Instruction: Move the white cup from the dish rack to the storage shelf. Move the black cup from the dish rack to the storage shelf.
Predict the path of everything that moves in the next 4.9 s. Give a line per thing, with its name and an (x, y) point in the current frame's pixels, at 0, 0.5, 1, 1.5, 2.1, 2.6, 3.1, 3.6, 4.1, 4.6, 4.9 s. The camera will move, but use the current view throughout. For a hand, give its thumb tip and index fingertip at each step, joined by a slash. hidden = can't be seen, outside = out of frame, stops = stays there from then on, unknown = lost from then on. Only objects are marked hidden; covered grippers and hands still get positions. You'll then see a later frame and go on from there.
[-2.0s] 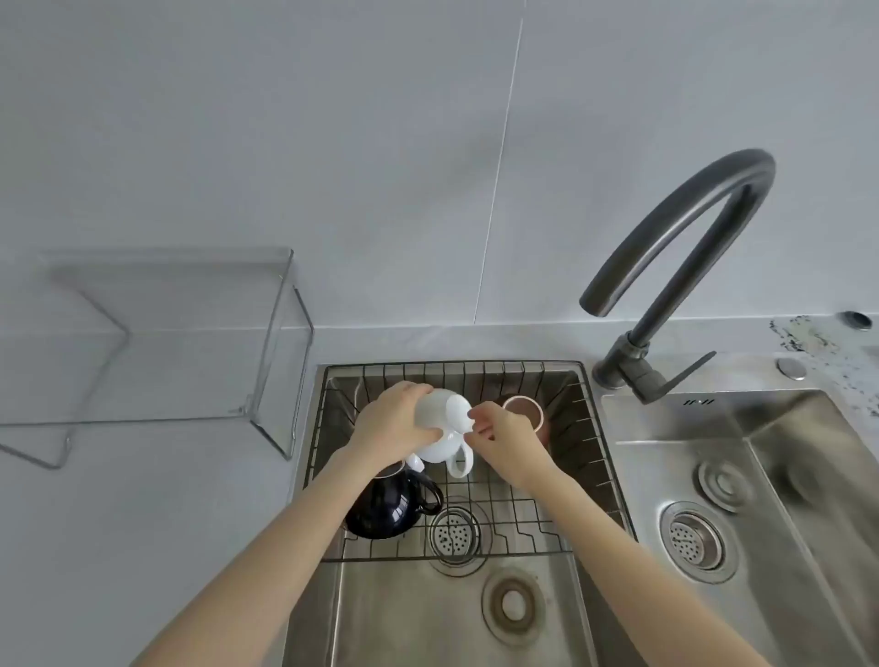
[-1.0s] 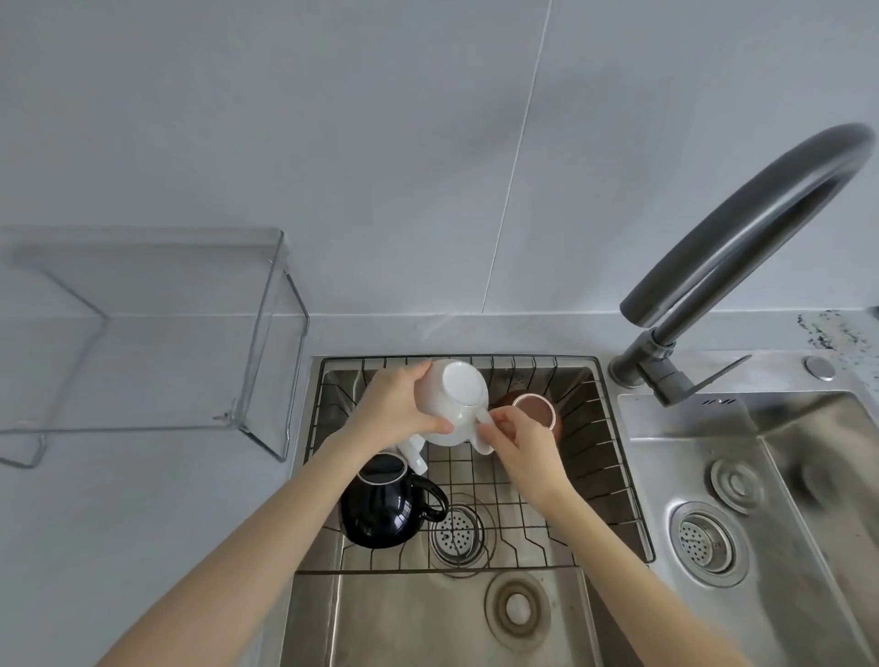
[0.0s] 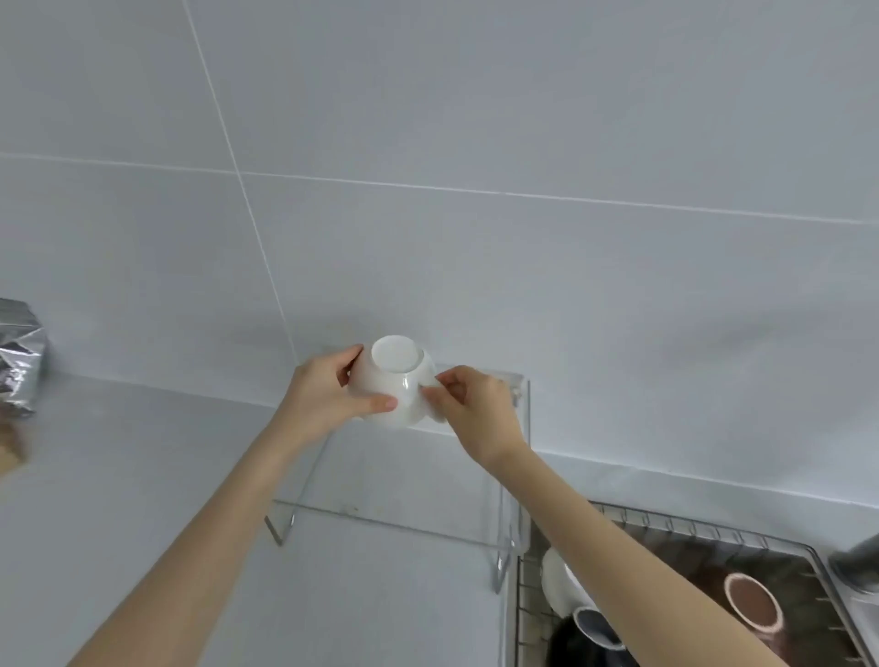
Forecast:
white ceramic cup: (393, 380) (332, 376) stops
black ceramic cup: (591, 644) (591, 644) (591, 644) (591, 644) (591, 644) (589, 660) (623, 573) (526, 441) (334, 436) (305, 448) (304, 448)
left hand: (404, 407)/(391, 369) (333, 395)/(322, 364) (338, 396)/(327, 375) (378, 396)/(357, 349) (643, 662)/(608, 597) outside/(610, 632) (664, 619)/(629, 530) (557, 496)/(529, 404) (324, 476)/(334, 400) (282, 484)/(299, 410) (293, 486)/(306, 409)
right hand: (428, 383)/(431, 387) (360, 376)/(366, 380) (359, 379)/(365, 379) (468, 382)/(455, 374) (647, 617)/(638, 603) (643, 656)/(639, 652) (692, 588)/(687, 576) (591, 454)/(586, 451) (368, 437)/(369, 447) (330, 449)/(328, 456) (334, 456)/(332, 450)

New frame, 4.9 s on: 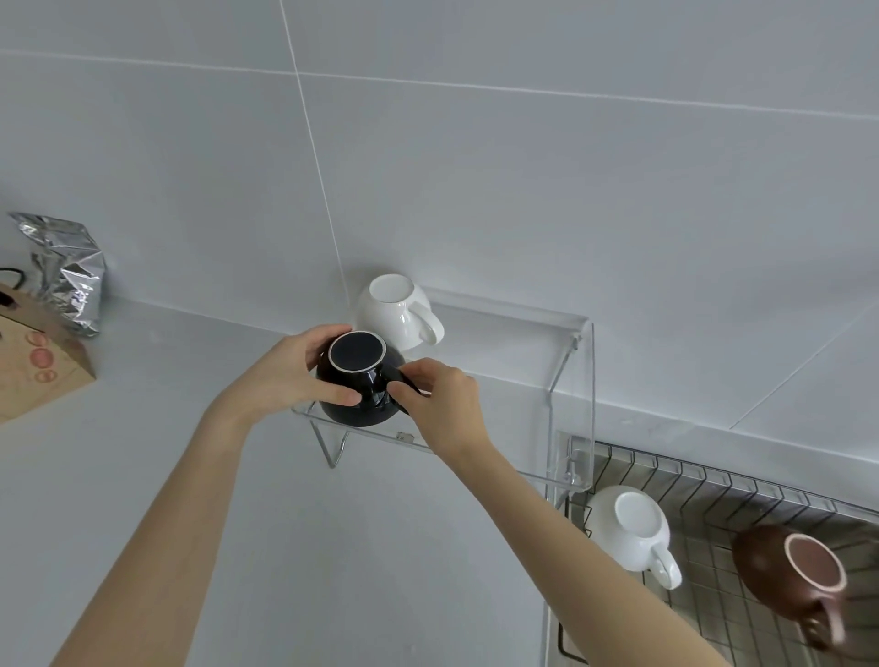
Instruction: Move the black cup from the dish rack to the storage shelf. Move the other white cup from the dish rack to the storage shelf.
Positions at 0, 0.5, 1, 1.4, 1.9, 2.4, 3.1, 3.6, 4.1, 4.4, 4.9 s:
white ceramic cup: (630, 528) (630, 528) (639, 530) (628, 527) (638, 523) (683, 369) (517, 317) (507, 330) stops
left hand: (359, 410)/(367, 337) (589, 440)/(590, 387) (649, 554)/(644, 483) (631, 547)/(628, 475) (650, 549)/(640, 471) (700, 407)/(685, 313) (544, 339)/(511, 293) (535, 343)/(498, 300) (532, 345)/(492, 302) (604, 350)/(576, 293) (817, 592)/(795, 516)
right hand: (397, 385)/(393, 380) (598, 382)/(584, 370) (697, 551)/(688, 534) (666, 555)/(665, 549) (680, 548)/(678, 545) (750, 399)/(746, 404) (557, 319)/(556, 330) (550, 325)/(546, 331) (549, 326)/(544, 318) (682, 328)/(662, 307) outside/(864, 542)

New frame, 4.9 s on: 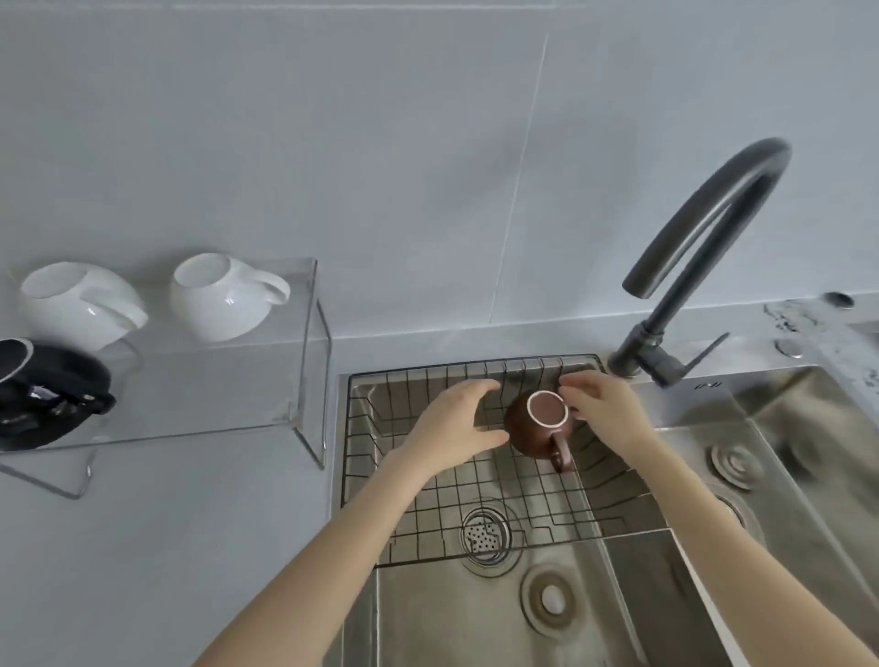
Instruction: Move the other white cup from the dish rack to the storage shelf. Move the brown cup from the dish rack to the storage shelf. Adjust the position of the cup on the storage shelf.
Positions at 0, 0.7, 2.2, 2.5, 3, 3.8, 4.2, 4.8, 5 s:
white ceramic cup: (78, 305) (78, 305) (78, 305) (78, 305) (78, 305) (78, 305) (89, 304) (104, 307) (103, 307)
brown ceramic cup: (538, 424) (542, 422) (207, 355) (213, 369) (210, 371) (205, 373) stops
left hand: (510, 435)/(500, 381) (546, 452)/(532, 387) (219, 374)/(143, 325) (223, 384)/(157, 346) (221, 388)/(150, 346) (201, 384)/(157, 356) (47, 273)/(42, 247) (58, 332)/(57, 276) (57, 328)/(52, 275)
right hand: (561, 394)/(554, 383) (566, 450)/(565, 447) (257, 345)/(246, 345) (257, 357)/(248, 356) (256, 362)/(244, 359) (251, 358)/(239, 348) (194, 296)/(178, 290) (129, 306)/(141, 300) (133, 301)/(135, 293)

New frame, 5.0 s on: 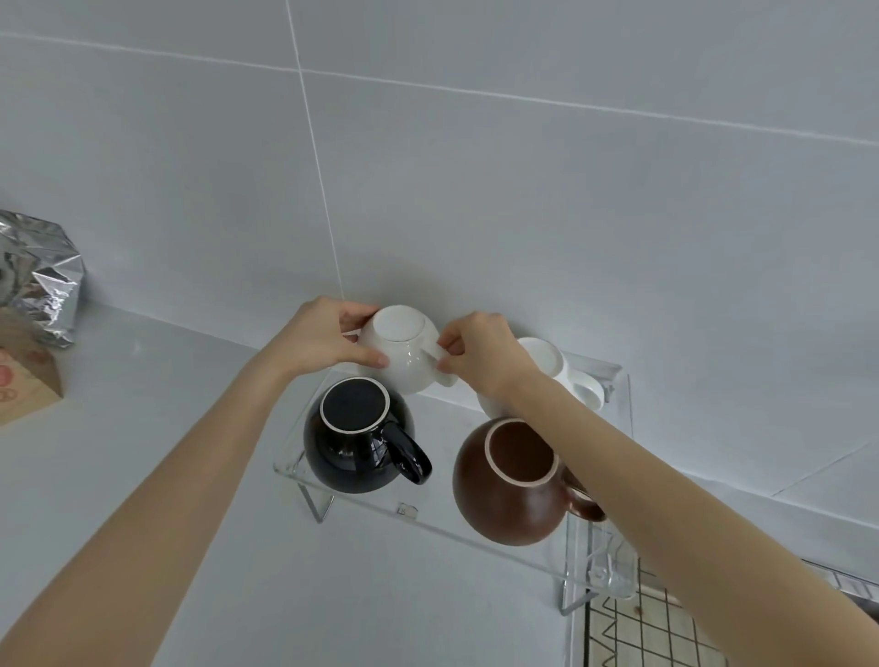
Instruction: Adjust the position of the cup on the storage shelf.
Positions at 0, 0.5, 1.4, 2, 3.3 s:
left hand: (383, 370)/(386, 313) (401, 371)/(373, 337) (334, 455)/(358, 388) (343, 458)/(350, 387) (355, 475)/(362, 395)
right hand: (447, 362)/(445, 351) (453, 355)/(443, 339) (400, 440)/(399, 426) (416, 440)/(398, 419) (426, 438)/(408, 420)

